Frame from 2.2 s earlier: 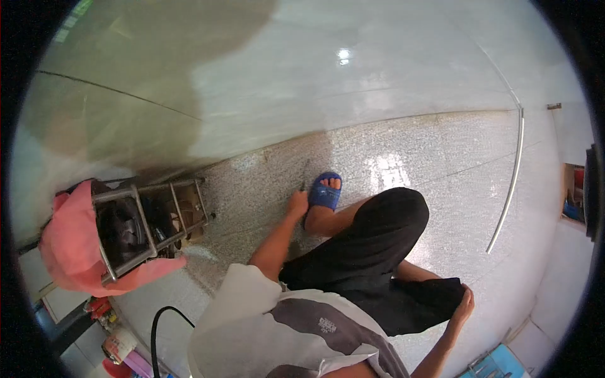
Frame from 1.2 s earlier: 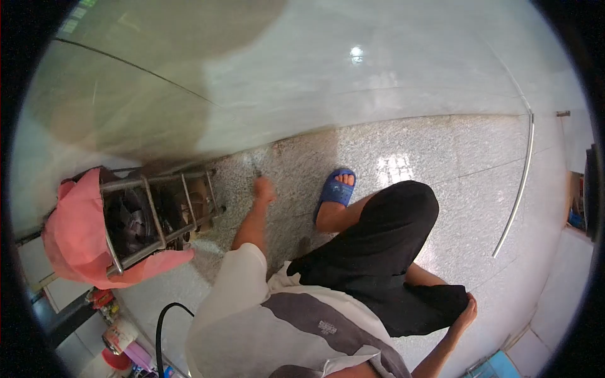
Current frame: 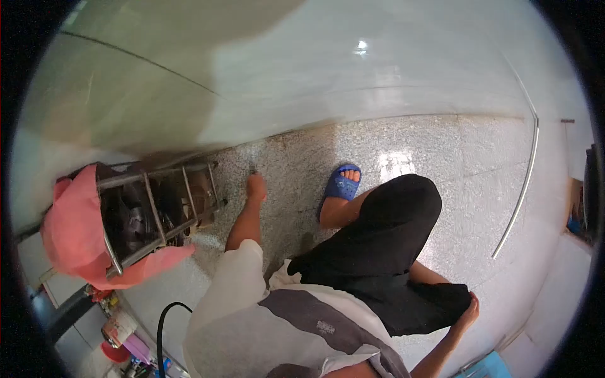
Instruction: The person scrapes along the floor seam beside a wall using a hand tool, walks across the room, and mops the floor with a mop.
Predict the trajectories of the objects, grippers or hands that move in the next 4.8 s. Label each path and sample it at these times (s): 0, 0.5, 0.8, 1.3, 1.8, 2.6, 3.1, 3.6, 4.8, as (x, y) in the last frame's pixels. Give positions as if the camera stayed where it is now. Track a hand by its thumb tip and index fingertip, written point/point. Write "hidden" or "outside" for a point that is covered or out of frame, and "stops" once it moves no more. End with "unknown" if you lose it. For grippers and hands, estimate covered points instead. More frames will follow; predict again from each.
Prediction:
red-handled scraping tool: (253, 170) (260, 171) (266, 180) (306, 174) (335, 163) (281, 165) (321, 167) (312, 153) (356, 158)
left hand: (265, 179)/(263, 186) (271, 181)/(267, 181) (272, 183)/(272, 186) (311, 181)/(306, 182) (333, 170)/(328, 172) (290, 173)/(286, 177) (317, 173)/(312, 175) (321, 162)/(317, 168) (353, 168)/(350, 168)

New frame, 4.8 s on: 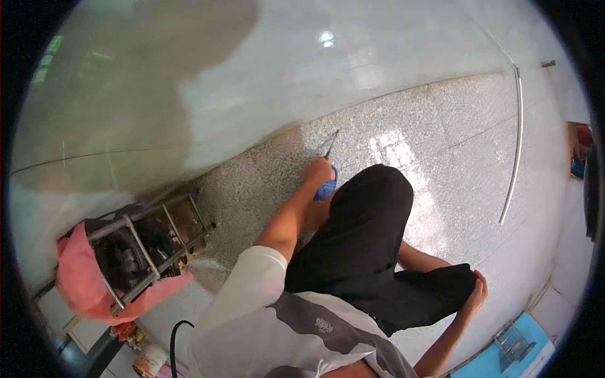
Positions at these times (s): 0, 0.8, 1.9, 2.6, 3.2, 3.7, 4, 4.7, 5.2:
red-handled scraping tool: (327, 155) (270, 168) (421, 131) (421, 122) (415, 127) (347, 148) (429, 117) (425, 115) (377, 139)
left hand: (327, 166)/(323, 167) (289, 179)/(283, 181) (420, 135)/(414, 141) (403, 236)/(411, 227) (421, 237)/(431, 225) (425, 235)/(435, 224) (429, 234)/(439, 223) (432, 230)/(438, 218) (434, 228)/(443, 218)
right hand: (479, 279)/(476, 271) (478, 281)/(475, 273) (420, 159)/(413, 147) (418, 129)/(419, 128) (411, 131)/(411, 135) (350, 157)/(354, 156) (426, 122)/(427, 128) (419, 118)/(419, 124) (376, 148)/(379, 151)

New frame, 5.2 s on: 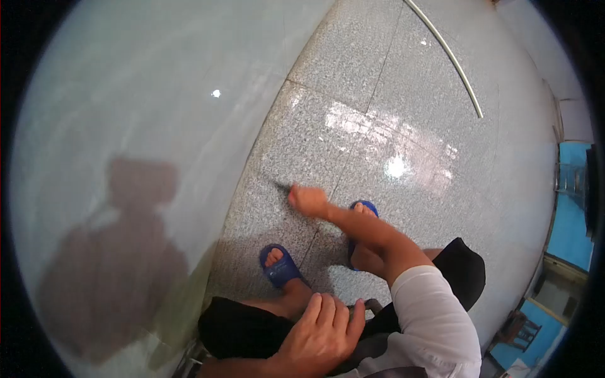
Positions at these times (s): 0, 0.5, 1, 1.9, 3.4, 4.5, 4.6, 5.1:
red-handled scraping tool: (285, 188) (289, 106) (288, 101) (286, 98) (288, 100) (289, 98) (289, 98) (284, 98)
left hand: (353, 327)/(364, 302) (345, 318)/(348, 295) (337, 313)/(339, 292) (346, 312)/(357, 288) (342, 306)/(351, 282) (340, 310)/(348, 285) (339, 312)/(347, 288) (338, 309)/(340, 288)
right hand: (291, 198)/(298, 194) (284, 115)/(285, 125) (283, 108)/(286, 114) (280, 106)/(280, 116) (284, 108)/(285, 120) (285, 106)/(290, 112) (283, 106)/(289, 113) (279, 107)/(281, 113)

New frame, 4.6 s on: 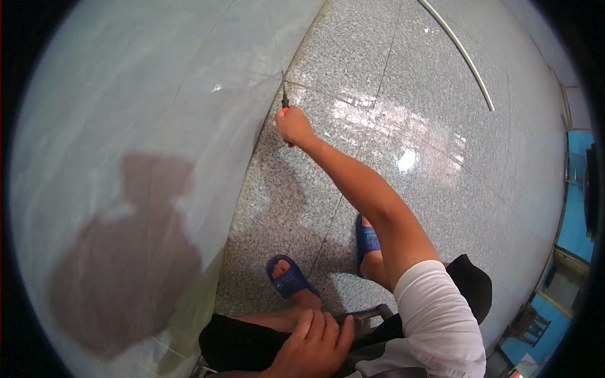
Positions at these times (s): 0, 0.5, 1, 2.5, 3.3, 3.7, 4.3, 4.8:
red-handled scraping tool: (285, 102) (280, 102) (279, 105) (295, 137) (281, 167) (305, 150) (292, 181) (257, 261)
left hand: (342, 344)/(351, 320) (341, 341)/(344, 320) (345, 338)/(354, 314) (340, 359)/(351, 335) (338, 359)/(348, 335) (342, 358)/(346, 339) (330, 364)/(337, 342) (332, 364)/(339, 343)
right hand: (280, 112)/(287, 118) (276, 113)/(278, 119) (272, 116)/(279, 120) (294, 150)/(303, 151) (281, 178)/(291, 178) (311, 157)/(317, 158) (301, 190)/(310, 188) (272, 264)/(272, 260)

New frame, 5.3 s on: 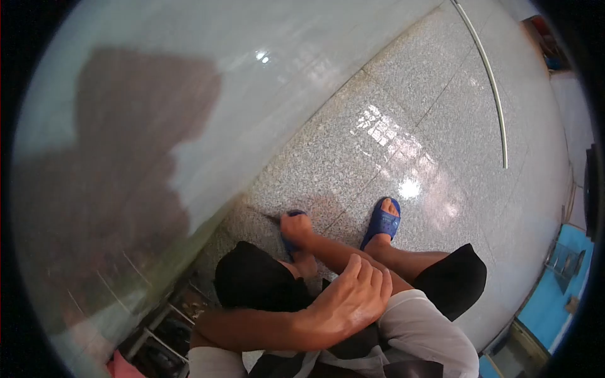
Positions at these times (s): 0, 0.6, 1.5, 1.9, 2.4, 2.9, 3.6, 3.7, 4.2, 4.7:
red-handled scraping tool: (274, 219) (278, 211) (370, 119) (361, 133) (377, 111) (376, 95) (369, 98) (362, 110) (372, 102) (377, 99)
left hand: (369, 292)/(383, 270) (370, 295)/(382, 272) (371, 296)/(382, 273) (378, 287)/(388, 264) (384, 282)/(393, 259) (389, 274)/(394, 252) (385, 277)/(397, 254) (387, 277)/(399, 253) (385, 280)/(394, 257) (390, 277)/(392, 256)
right hand: (286, 223)/(290, 219) (291, 216)/(295, 213) (366, 130)/(372, 135) (366, 143)/(371, 143) (376, 119)/(381, 125) (377, 108)/(381, 110) (366, 110)/(372, 113) (364, 120)/(370, 122) (373, 112)/(378, 114) (378, 109)/(381, 113)

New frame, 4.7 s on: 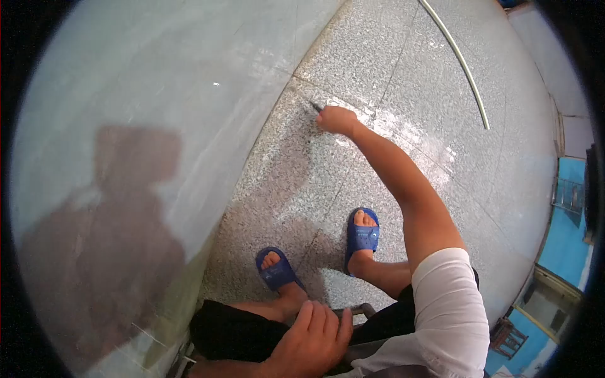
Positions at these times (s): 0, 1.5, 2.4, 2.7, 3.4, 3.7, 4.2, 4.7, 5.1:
red-handled scraping tool: (316, 107) (315, 102) (312, 115) (305, 113) (297, 176) (279, 179) (312, 189) (324, 165) (419, 246)
left hand: (343, 337)/(343, 316) (338, 335)/(339, 312) (336, 334)/(336, 312) (336, 338)/(338, 316) (330, 342)/(339, 318) (332, 349)/(341, 325) (329, 339)/(336, 325) (337, 338)/(347, 320) (345, 276)/(344, 263)
right hand: (319, 118)/(326, 120) (318, 120)/(325, 121) (310, 123)/(317, 127) (302, 127)/(309, 133) (305, 182)/(312, 179) (284, 191)/(293, 190) (314, 202)/(322, 202) (335, 175)/(341, 191) (428, 271)/(434, 257)

